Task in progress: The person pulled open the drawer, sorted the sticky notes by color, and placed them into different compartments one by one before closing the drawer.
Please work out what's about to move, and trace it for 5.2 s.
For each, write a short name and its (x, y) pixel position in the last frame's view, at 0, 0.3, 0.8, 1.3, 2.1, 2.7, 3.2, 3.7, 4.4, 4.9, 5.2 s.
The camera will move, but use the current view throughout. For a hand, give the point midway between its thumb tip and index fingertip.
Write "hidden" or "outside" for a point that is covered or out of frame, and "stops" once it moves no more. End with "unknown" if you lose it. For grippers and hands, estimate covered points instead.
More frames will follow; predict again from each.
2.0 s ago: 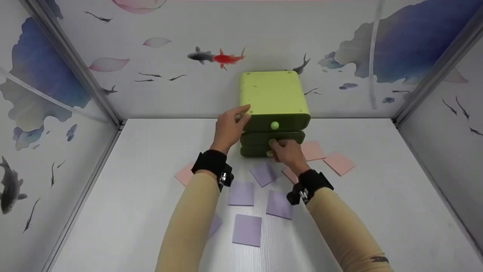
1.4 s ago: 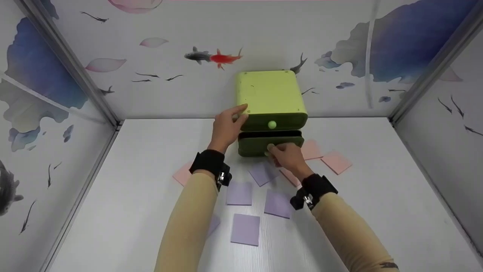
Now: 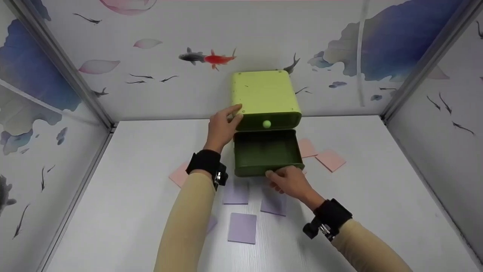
right hand: (272, 181) (273, 184) (273, 185) (278, 195) (313, 195) (330, 172) (333, 164) (331, 158) (332, 166) (334, 168) (337, 164)

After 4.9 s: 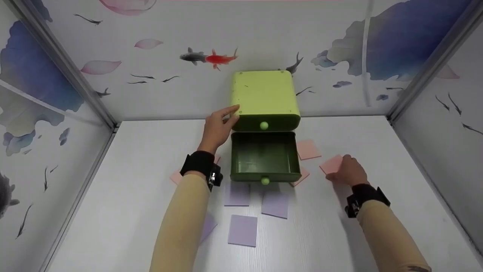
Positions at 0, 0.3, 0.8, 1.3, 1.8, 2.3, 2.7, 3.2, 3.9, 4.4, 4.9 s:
pink sticky note pad: (334, 166) (334, 168) (332, 167) (326, 160) (316, 152) (297, 149) (281, 153) (278, 160) (279, 163) stops
right hand: (338, 170) (340, 166) (340, 160) (333, 149) (322, 140) (302, 138) (284, 141) (277, 152) (281, 158) stops

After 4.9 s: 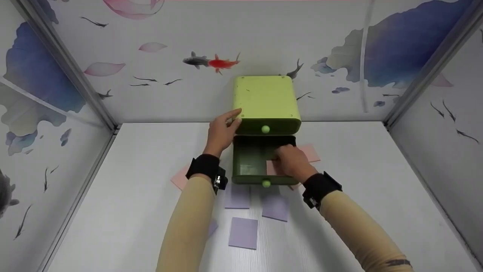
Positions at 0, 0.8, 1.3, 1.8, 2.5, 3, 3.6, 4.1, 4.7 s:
pink sticky note pad: (294, 187) (294, 187) (294, 187) (294, 187) (304, 182) (309, 180) stops
right hand: (281, 162) (295, 152) (315, 154) (313, 172) (309, 176) (307, 176) (306, 177) (311, 177) (316, 168)

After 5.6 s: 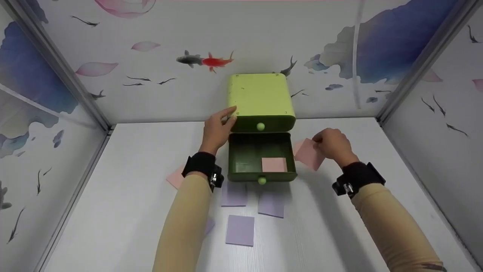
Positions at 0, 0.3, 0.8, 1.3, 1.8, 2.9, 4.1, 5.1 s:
pink sticky note pad: (310, 154) (309, 146) (292, 143) (260, 155) (248, 161) stops
right hand: (317, 144) (316, 135) (299, 131) (264, 143) (250, 153) (251, 161) (279, 144) (310, 155)

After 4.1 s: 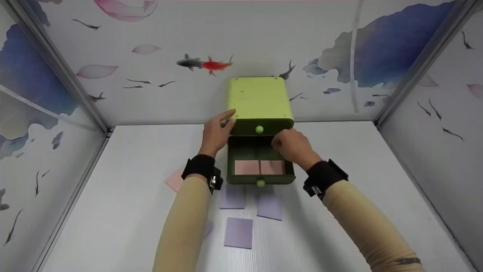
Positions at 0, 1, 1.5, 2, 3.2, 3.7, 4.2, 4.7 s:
pink sticky note pad: (301, 153) (301, 153) (300, 151) (300, 152) (301, 162) (305, 165) stops
right hand: (278, 147) (308, 158) (303, 165) (300, 166) (303, 166) (306, 170) (308, 166) (312, 158)

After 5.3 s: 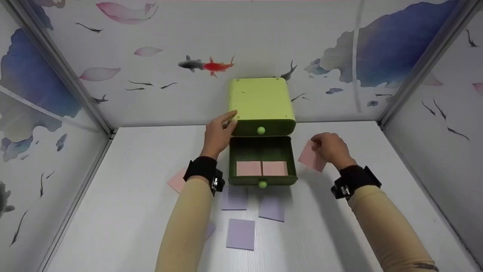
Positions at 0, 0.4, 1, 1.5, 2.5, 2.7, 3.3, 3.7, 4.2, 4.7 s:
pink sticky note pad: (313, 156) (308, 145) (285, 150) (276, 161) (273, 166) stops
right hand: (317, 145) (311, 135) (284, 140) (275, 152) (273, 161) (275, 163) (274, 161) (285, 149) (302, 128) (293, 124)

